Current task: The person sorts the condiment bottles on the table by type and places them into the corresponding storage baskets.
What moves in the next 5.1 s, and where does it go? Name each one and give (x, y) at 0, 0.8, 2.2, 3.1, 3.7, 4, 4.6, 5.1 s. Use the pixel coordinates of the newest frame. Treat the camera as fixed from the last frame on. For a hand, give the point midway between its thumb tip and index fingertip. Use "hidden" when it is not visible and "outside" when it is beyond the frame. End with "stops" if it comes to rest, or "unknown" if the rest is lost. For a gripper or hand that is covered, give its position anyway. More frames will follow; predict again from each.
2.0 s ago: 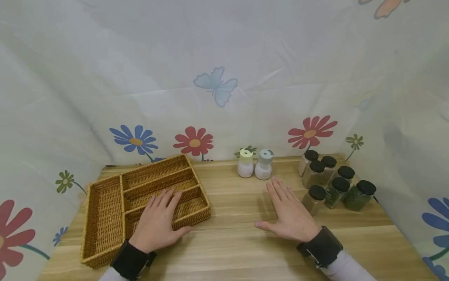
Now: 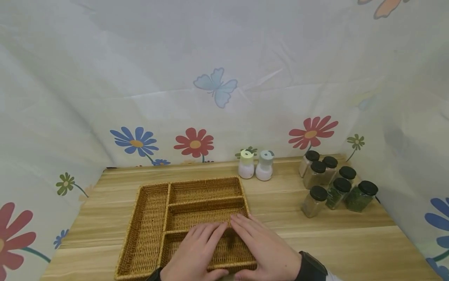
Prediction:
wicker divided tray: (189, 227) (190, 227) (216, 230) (226, 232) stops
left hand: (232, 243) (183, 202) (173, 202) (180, 205) (185, 204) (194, 212) (202, 222) (205, 225)
right hand: (235, 243) (234, 242) (264, 247) (274, 247) (268, 191) (265, 173) (267, 155) (266, 155)

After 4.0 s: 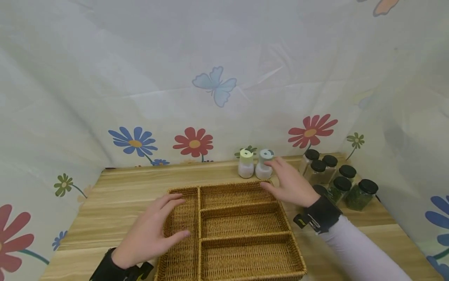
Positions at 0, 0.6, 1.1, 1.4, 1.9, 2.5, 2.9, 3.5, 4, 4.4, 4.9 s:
white shaker with blue-grey cap: (264, 165) (264, 165) (263, 164) (264, 164) (265, 165) (268, 165) (255, 186) (243, 202) (239, 208) (238, 207) (222, 201)
left hand: (193, 212) (202, 222) (205, 225) (205, 225) (204, 221) (214, 200) (228, 191) (249, 196) (246, 202) (245, 201) (231, 196)
right hand: (265, 172) (266, 155) (266, 154) (267, 155) (268, 155) (272, 154) (260, 172) (245, 191) (239, 197) (238, 198) (241, 196)

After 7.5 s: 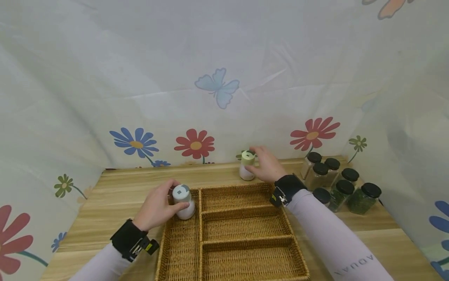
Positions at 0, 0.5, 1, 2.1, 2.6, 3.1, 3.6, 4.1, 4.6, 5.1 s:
white shaker with yellow-green cap: (247, 166) (247, 166) (246, 166) (247, 163) (259, 168) (271, 190) (270, 198) (263, 207) (251, 221) (240, 235)
left hand: (191, 195) (191, 194) (191, 194) (191, 193) (189, 189) (189, 189) (200, 197) (215, 211) (227, 222) (236, 232)
right hand: (251, 157) (247, 155) (248, 156) (249, 155) (261, 160) (275, 179) (273, 186) (263, 198) (249, 212) (239, 228)

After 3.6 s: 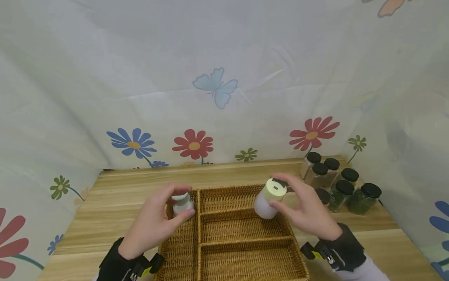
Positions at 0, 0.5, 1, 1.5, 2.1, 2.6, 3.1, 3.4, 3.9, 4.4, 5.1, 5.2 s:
white shaker with yellow-green cap: (269, 199) (262, 209) (250, 223) (239, 238) (235, 246) (234, 248) (233, 248) (230, 247) (226, 245) (217, 241) (190, 241) (186, 241)
left hand: (198, 199) (213, 213) (225, 224) (234, 234) (241, 240) (241, 243) (241, 243) (240, 243) (236, 240) (226, 236) (199, 235) (196, 236)
right hand: (272, 187) (262, 199) (248, 213) (238, 231) (233, 240) (232, 242) (231, 242) (232, 240) (235, 236) (247, 229) (303, 204) (311, 200)

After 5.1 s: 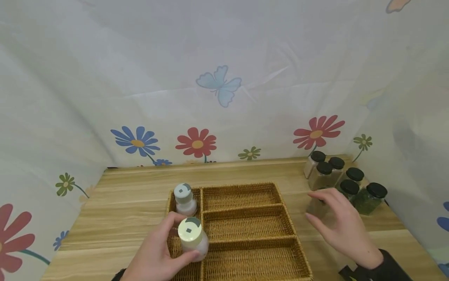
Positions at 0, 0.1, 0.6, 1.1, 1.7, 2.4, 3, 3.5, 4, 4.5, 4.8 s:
white shaker with yellow-green cap: (193, 239) (189, 240) (180, 245) (180, 254) (181, 258) stops
black-lidded jar of brown spice: (317, 206) (317, 206) (317, 206) (317, 206) (317, 206) (317, 206) (319, 204) (318, 204) (313, 198) (297, 195) (282, 206)
left hand: (202, 234) (199, 234) (190, 238) (190, 248) (191, 253) (192, 258) (192, 254) (195, 251) (200, 245) (218, 237) (225, 235)
right hand: (307, 204) (315, 199) (325, 196) (325, 197) (324, 197) (324, 197) (322, 195) (320, 194) (316, 187) (301, 183) (284, 194)

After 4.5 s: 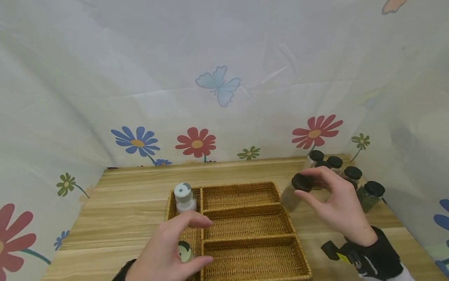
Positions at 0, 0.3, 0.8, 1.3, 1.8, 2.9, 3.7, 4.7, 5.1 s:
black-lidded jar of brown spice: (295, 193) (280, 203) (261, 226) (251, 246) (246, 257) (242, 262) stops
left hand: (218, 235) (225, 233) (236, 236) (245, 241) (248, 245) (250, 251) stops
right hand: (300, 182) (283, 192) (261, 216) (251, 237) (245, 249) (242, 255) unknown

